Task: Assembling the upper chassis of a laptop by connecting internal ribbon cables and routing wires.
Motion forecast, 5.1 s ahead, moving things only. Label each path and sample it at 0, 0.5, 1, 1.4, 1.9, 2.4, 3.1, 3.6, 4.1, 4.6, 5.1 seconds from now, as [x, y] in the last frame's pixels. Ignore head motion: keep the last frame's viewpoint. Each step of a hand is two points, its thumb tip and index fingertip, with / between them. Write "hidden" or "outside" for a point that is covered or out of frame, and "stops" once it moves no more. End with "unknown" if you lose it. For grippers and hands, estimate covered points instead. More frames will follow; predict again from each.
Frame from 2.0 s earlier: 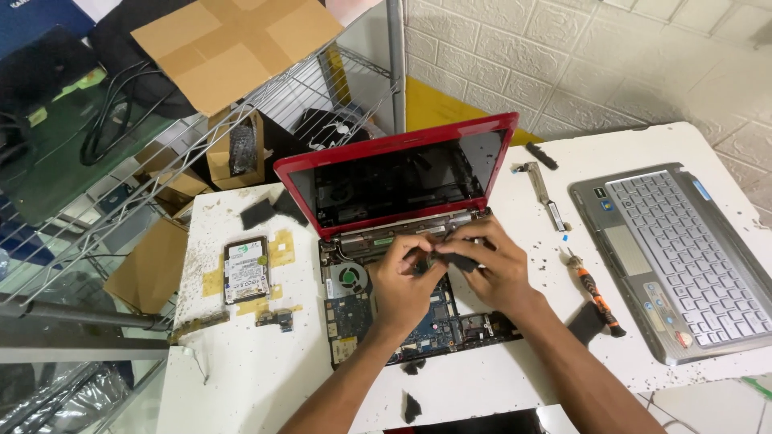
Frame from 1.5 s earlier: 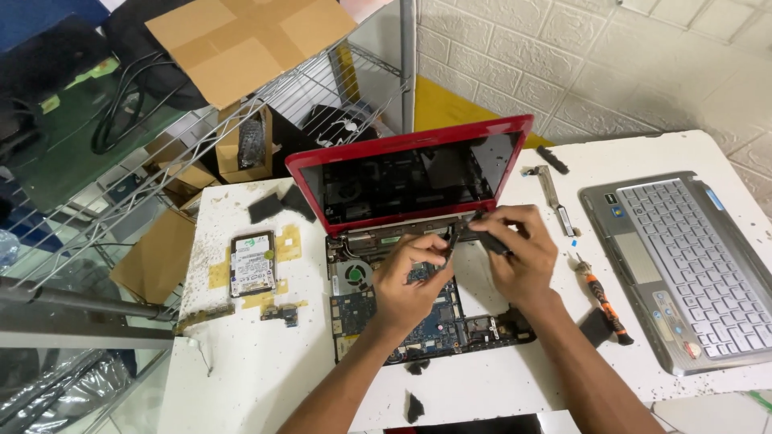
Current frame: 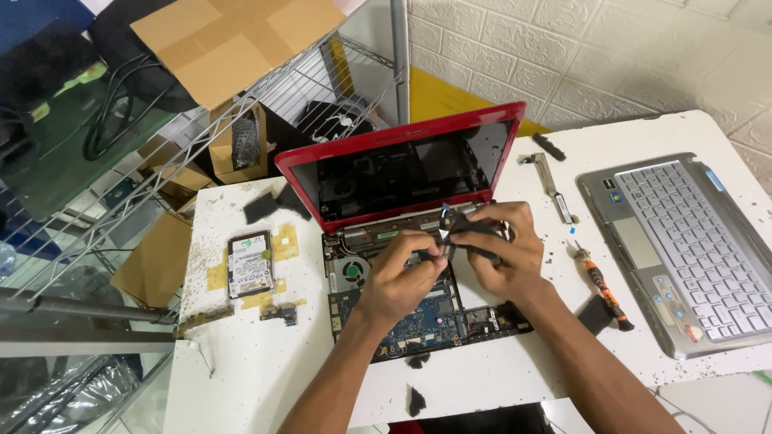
black fabric tape piece: [478, 230] [492, 215] [489, 231] [481, 236] [482, 223] [479, 222] [471, 229] [476, 228] [487, 218] [481, 229] [487, 229]
small circuit board with ribbon cable: [443, 241] [444, 232] [448, 233] [444, 234] [447, 235] [448, 234] [438, 220] [441, 221] [452, 228] stops
left hand: [443, 249]/[433, 273] [448, 243]/[420, 257] [460, 248]/[440, 238] [442, 234]/[444, 223] [435, 239]/[437, 246] [444, 239]/[448, 243] [442, 232]/[431, 205] [447, 232]/[437, 211] [454, 241]/[446, 224] [450, 246]/[443, 231] [455, 246]/[452, 231]
right hand: [474, 238]/[456, 244] [486, 220]/[466, 212] [465, 227]/[466, 233] [470, 234]/[455, 226] [465, 228]/[462, 228] [457, 227]/[461, 224] [450, 232]/[457, 224] [454, 231]/[461, 226] [467, 217]/[474, 215] [453, 226]/[454, 218] [463, 230]/[463, 221]

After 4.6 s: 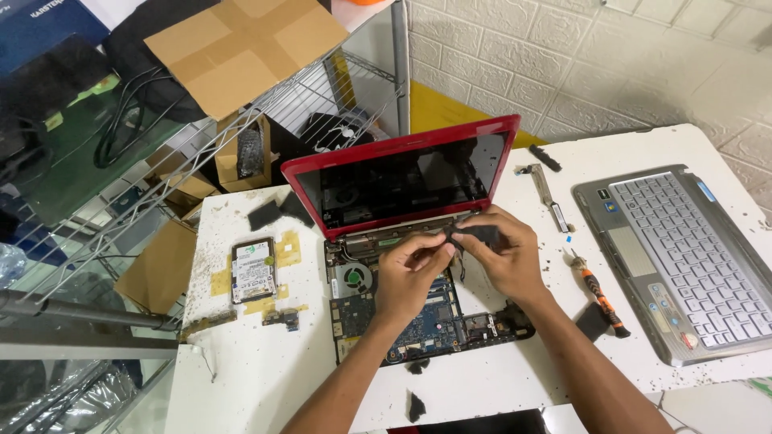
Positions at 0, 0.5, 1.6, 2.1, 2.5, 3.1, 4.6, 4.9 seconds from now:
black fabric tape piece: [480, 235] [486, 235] [490, 234] [477, 242] [475, 236] [438, 264] [485, 229] [473, 231]
left hand: [450, 252]/[444, 237] [455, 252]/[452, 237] [465, 254]/[461, 240] [449, 250]/[451, 237] [444, 239]/[443, 229] [340, 202]/[329, 164] [448, 245]/[445, 219] [443, 244]/[444, 222]
right hand: [453, 232]/[454, 225] [463, 236]/[462, 227] [466, 237]/[466, 228] [455, 243]/[454, 234] [454, 236]/[452, 227] [423, 266]/[417, 259] [462, 226]/[467, 219] [455, 229]/[461, 220]

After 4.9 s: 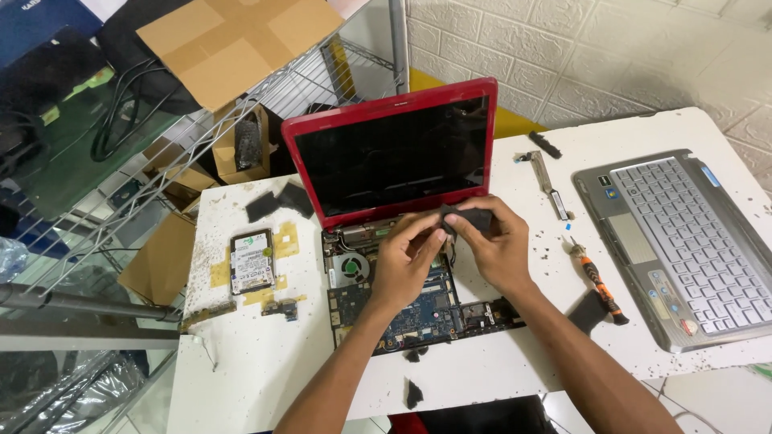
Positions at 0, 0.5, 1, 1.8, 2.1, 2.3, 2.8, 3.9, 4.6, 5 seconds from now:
black fabric tape piece: [469, 219] [477, 219] [471, 223] [469, 230] [469, 232] [470, 229] [473, 231] [472, 239] [316, 269] [393, 232]
small circuit board with ribbon cable: [445, 228] [448, 226] [443, 228] [440, 230] [444, 223] [445, 224] [447, 223] [450, 241] [290, 273] [366, 238]
left hand: [438, 233]/[440, 210] [445, 235]/[446, 211] [439, 236]/[441, 212] [436, 236]/[439, 215] [438, 234]/[441, 211] [442, 232]/[446, 211] [444, 240]/[445, 221] [450, 238]/[451, 222] [294, 281]/[287, 267] [369, 245]/[364, 229]
right hand: [451, 218]/[457, 209] [456, 215]/[461, 210] [449, 218]/[453, 215] [446, 223]/[450, 216] [453, 225]/[450, 218] [458, 221]/[456, 214] [461, 226]/[458, 213] [452, 228]/[449, 224] [292, 269]/[282, 260] [370, 228]/[363, 219]

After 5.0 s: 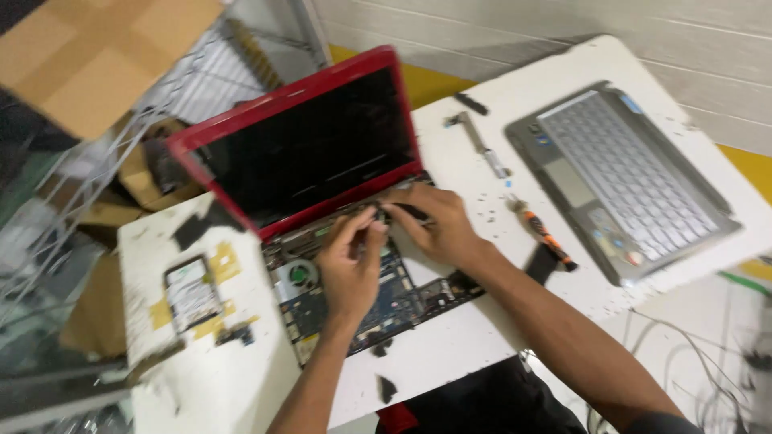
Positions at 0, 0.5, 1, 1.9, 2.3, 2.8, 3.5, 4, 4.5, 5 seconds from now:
black fabric tape piece: [408, 212] [481, 210] [480, 212] [496, 186] [478, 199] [489, 186] [479, 191] [502, 174] [481, 204] [496, 194]
small circuit board with ribbon cable: [380, 217] [451, 210] [449, 205] [444, 206] [443, 211] [443, 208] [446, 204] [450, 202] [449, 202] [448, 217]
left hand: [383, 224]/[377, 209] [447, 216]/[450, 195] [444, 217]/[448, 193] [438, 213]/[445, 217] [439, 218]/[443, 225] [438, 218]/[442, 220] [441, 208]/[444, 220] [446, 213]/[445, 190] [454, 220]/[443, 184] [456, 223]/[441, 212]
right hand: [384, 207]/[378, 198] [458, 200]/[455, 196] [457, 204]/[454, 198] [484, 190]/[473, 189] [466, 205]/[452, 207] [478, 192]/[466, 193] [464, 203]/[452, 202] [486, 180]/[476, 175] [462, 200]/[452, 196] [481, 184]/[470, 178]

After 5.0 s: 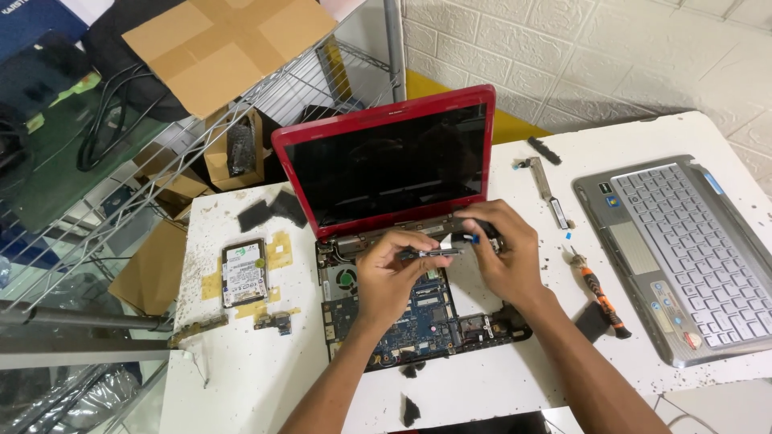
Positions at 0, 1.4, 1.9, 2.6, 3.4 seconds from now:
black fabric tape piece: [482, 229] [477, 227] [453, 241] [466, 234] [458, 235]
left hand: [445, 257]/[430, 247] [442, 257]/[433, 276] [427, 247]/[421, 241] [436, 250]/[432, 252] [425, 244]/[404, 255]
right hand: [468, 219]/[456, 213] [460, 233]/[449, 234] [443, 239]/[432, 237] [465, 227]/[446, 233] [446, 244]/[437, 244]

